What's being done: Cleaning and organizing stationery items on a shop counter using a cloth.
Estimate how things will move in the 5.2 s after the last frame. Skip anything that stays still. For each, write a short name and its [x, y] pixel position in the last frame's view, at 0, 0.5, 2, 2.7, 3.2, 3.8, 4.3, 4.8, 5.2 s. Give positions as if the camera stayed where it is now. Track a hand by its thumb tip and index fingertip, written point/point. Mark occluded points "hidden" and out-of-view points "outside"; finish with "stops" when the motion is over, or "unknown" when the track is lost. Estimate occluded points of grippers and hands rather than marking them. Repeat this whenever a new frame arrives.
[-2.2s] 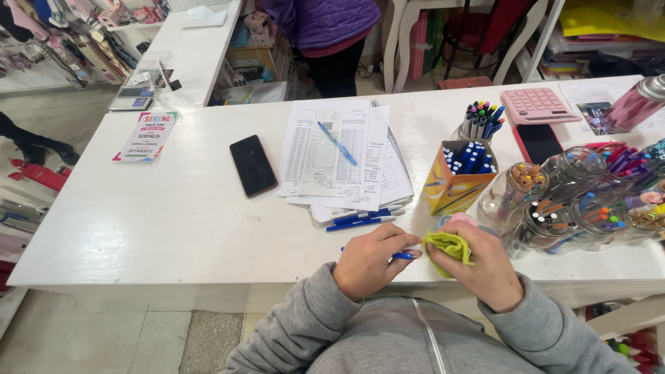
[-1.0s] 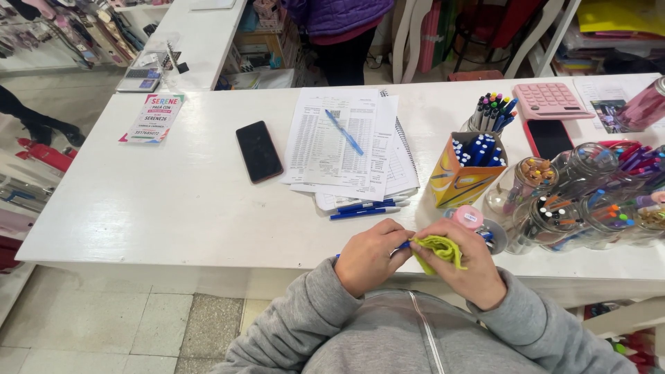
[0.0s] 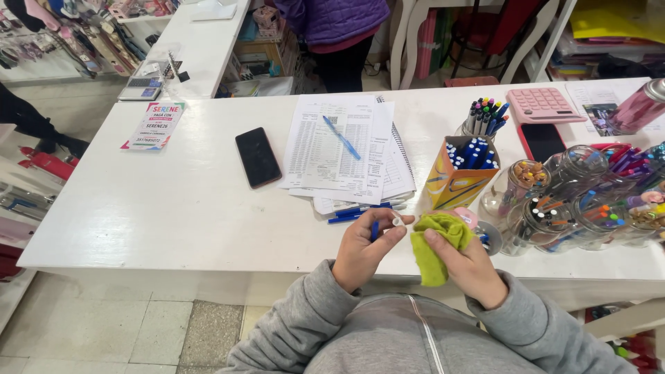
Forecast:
lime green cloth: [439, 243] [450, 242] [406, 269] [509, 223] [534, 165] [489, 156] [480, 159] [453, 235] [446, 230]
blue pen with white cap: [375, 229] [379, 234] [391, 238] [439, 207] [491, 162] [469, 149] hidden hidden hidden
blue pen with white cap: [351, 218] [351, 218] [351, 218] [351, 218] [351, 218] hidden hidden [381, 221] [419, 224]
left hand: [405, 230]/[401, 217] [404, 234]/[404, 220] [379, 217]/[401, 228] [409, 213]/[420, 200] [446, 193]/[446, 173] [417, 181]/[414, 164] [390, 193]/[388, 190] [375, 220]/[372, 219] [419, 238]/[422, 222]
right hand: [427, 233]/[420, 223] [433, 231]/[437, 219] [391, 258]/[395, 241] [497, 213]/[498, 199] [521, 155]/[531, 133] [484, 152]/[478, 135] [474, 157]/[467, 137] [434, 228]/[438, 207] [434, 221]/[446, 207]

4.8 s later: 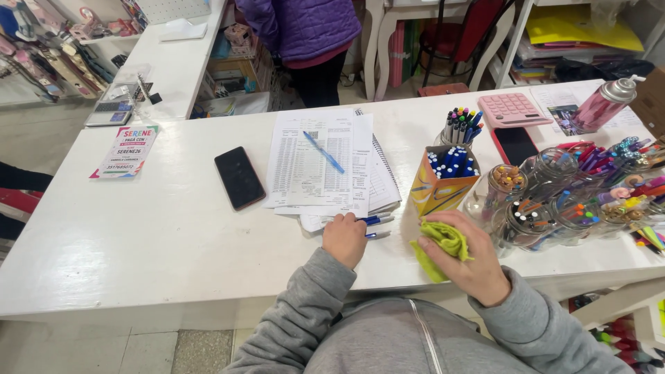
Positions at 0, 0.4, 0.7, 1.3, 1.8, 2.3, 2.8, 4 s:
lime green cloth: [441, 246] [433, 241] [451, 243] [432, 252] [405, 281] [415, 282] [435, 257] [457, 243]
blue pen with white cap: [369, 236] [408, 242] [415, 244] [446, 225] [403, 249] [358, 229] [402, 247] [393, 246]
left hand: [362, 234]/[359, 233] [408, 251]/[409, 236] [393, 245]/[403, 247] [418, 261]/[420, 243] [400, 238]/[407, 227] [351, 201]/[365, 188] [411, 247]/[420, 247] [411, 248]/[412, 234]
right hand: [422, 241]/[424, 220] [421, 234]/[432, 219] [448, 222]/[438, 228] [424, 234]/[424, 227] [391, 270]/[392, 240] [397, 269]/[398, 264] [417, 243]/[415, 230] [435, 239]/[447, 218]

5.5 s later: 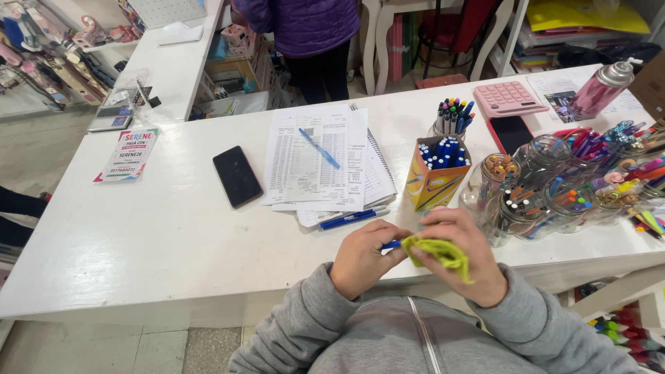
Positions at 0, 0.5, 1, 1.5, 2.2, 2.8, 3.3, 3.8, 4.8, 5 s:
lime green cloth: [439, 255] [433, 254] [427, 248] [451, 242] [440, 250] [424, 257] [443, 252] [406, 291] [437, 279] [454, 255]
blue pen with white cap: [390, 245] [391, 254] [378, 249] [374, 233] [380, 242] [393, 258] [376, 250] [388, 258] [393, 231] [403, 222]
left hand: [411, 251]/[409, 237] [408, 257]/[405, 248] [408, 245]/[409, 237] [400, 235]/[394, 213] [400, 244]/[396, 225] [411, 259]/[411, 236] [367, 211]/[390, 211] [384, 232]/[395, 229] [364, 205]/[375, 206] [379, 213]/[385, 210]
right hand: [412, 251]/[416, 232] [408, 249]/[415, 242] [419, 229]/[409, 227] [423, 239]/[434, 223] [421, 252]/[426, 228] [407, 254]/[407, 240] [437, 233]/[427, 223] [392, 285]/[393, 266] [420, 268]/[421, 269] [441, 243]/[436, 231]

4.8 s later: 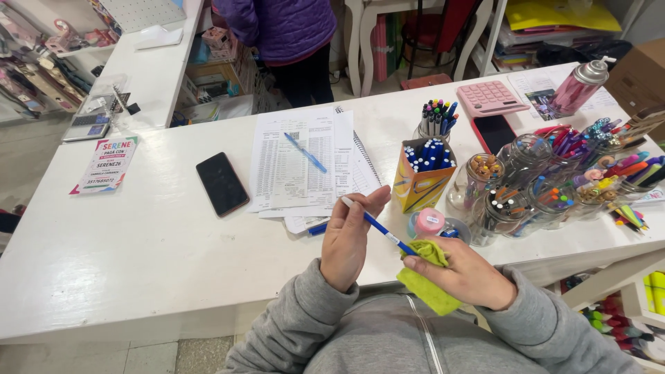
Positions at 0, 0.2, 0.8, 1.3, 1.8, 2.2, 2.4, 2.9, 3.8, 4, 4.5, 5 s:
lime green cloth: [429, 275] [445, 251] [468, 243] [502, 220] [518, 147] [469, 161] [436, 177] [446, 191] [464, 235] [435, 243] [438, 260] [470, 250]
blue pen with white cap: [383, 230] [393, 220] [407, 240] [408, 196] [455, 141] [441, 156] hidden hidden hidden hidden hidden hidden
blue pen with white cap: hidden hidden [345, 217] hidden hidden hidden hidden hidden [383, 225] [411, 244] [404, 260] [426, 253]
white pen cap: hidden hidden hidden hidden hidden hidden hidden hidden [400, 210] [436, 233] hidden hidden
left hand: [354, 205]/[365, 205] [369, 212]/[375, 209] [414, 245]/[409, 237] [378, 210]/[385, 206] [423, 182]/[398, 141] [424, 192]/[392, 144] [430, 191]/[405, 149] [424, 200]/[394, 151] [383, 231]/[383, 223] [408, 255]/[412, 241] [391, 260]/[404, 258] [400, 270]/[408, 260]
right hand: [411, 265]/[412, 266] [431, 240]/[427, 228] [448, 225]/[447, 223] [491, 206]/[493, 184] [499, 129]/[526, 121] [460, 153]/[463, 139] [437, 175]/[428, 151] [446, 188]/[435, 161] [437, 229]/[456, 208] [416, 239]/[427, 222] [426, 247]/[418, 242] [480, 224]/[452, 232]

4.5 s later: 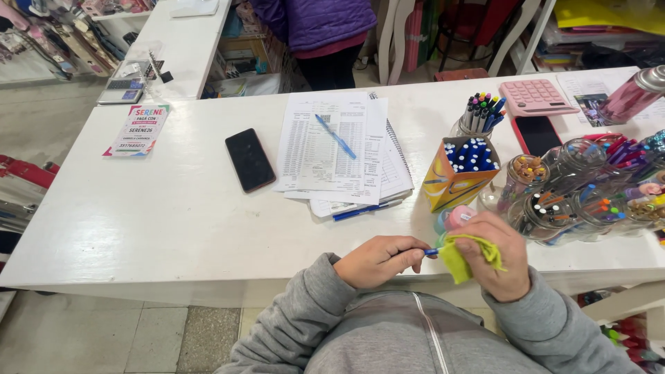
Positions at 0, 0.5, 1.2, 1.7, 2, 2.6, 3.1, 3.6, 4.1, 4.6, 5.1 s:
lime green cloth: [468, 256] [503, 249] [445, 288] [472, 293] [507, 278] [581, 273] [587, 255] [527, 273] [469, 305] [474, 307] [484, 295]
blue pen with white cap: [431, 251] [456, 247] [445, 265] [477, 270] [517, 267] [524, 274] [509, 251] [549, 243] [453, 267] [455, 271] [480, 269]
white pen cap: hidden hidden [446, 239] [452, 216] [456, 232] [462, 266] [462, 259] [456, 237] [448, 242] [443, 250] [466, 236]
left hand: [418, 250]/[430, 251] [427, 261]/[435, 252] [439, 249]/[451, 241] [450, 231]/[443, 215] [454, 243]/[464, 242] [493, 288]/[486, 282] [492, 266]/[489, 272] [450, 205]/[485, 224] [450, 217]/[484, 235] [450, 224]/[479, 243] [466, 252]/[485, 246]
right hand: [456, 241]/[447, 235] [518, 222]/[484, 228] [428, 272]/[442, 269] [458, 272]/[456, 263] [494, 266]/[496, 258] [584, 252]/[572, 256] [633, 242]/[586, 231] [529, 250]/[513, 250] [447, 287]/[454, 298] [451, 289]/[443, 282] [468, 274]/[456, 276]

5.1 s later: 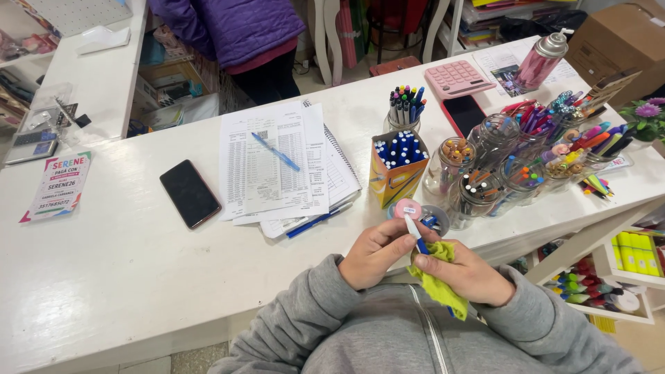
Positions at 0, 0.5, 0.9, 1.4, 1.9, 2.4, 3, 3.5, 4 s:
lime green cloth: [439, 277] [440, 274] [457, 233] [469, 150] [415, 175] [413, 189] [425, 189] [480, 241] [497, 255]
blue pen with white cap: [427, 256] [365, 159] [400, 166] [422, 150] [402, 157] hidden hidden hidden hidden
white pen cap: [410, 225] [327, 145] [351, 156] [387, 171] hidden hidden hidden hidden hidden
blue pen with white cap: [314, 222] [314, 222] [314, 222] [314, 222] [303, 228] [297, 231] [358, 202] [441, 221] [471, 224]
left hand: [412, 242]/[428, 232] [344, 154]/[336, 142] [368, 161]/[354, 147] [389, 179]/[378, 154] [331, 226]/[331, 220] [345, 213]/[343, 209] [362, 208]/[358, 206] [427, 221]/[436, 235] [469, 246]/[473, 232]
right hand: [420, 261]/[412, 265] [426, 256]/[417, 260] [442, 212]/[441, 184] [460, 125]/[477, 97] [409, 168]/[401, 150] [411, 182]/[400, 155] [416, 189]/[413, 152] [459, 228]/[464, 217] [485, 236]/[487, 236]

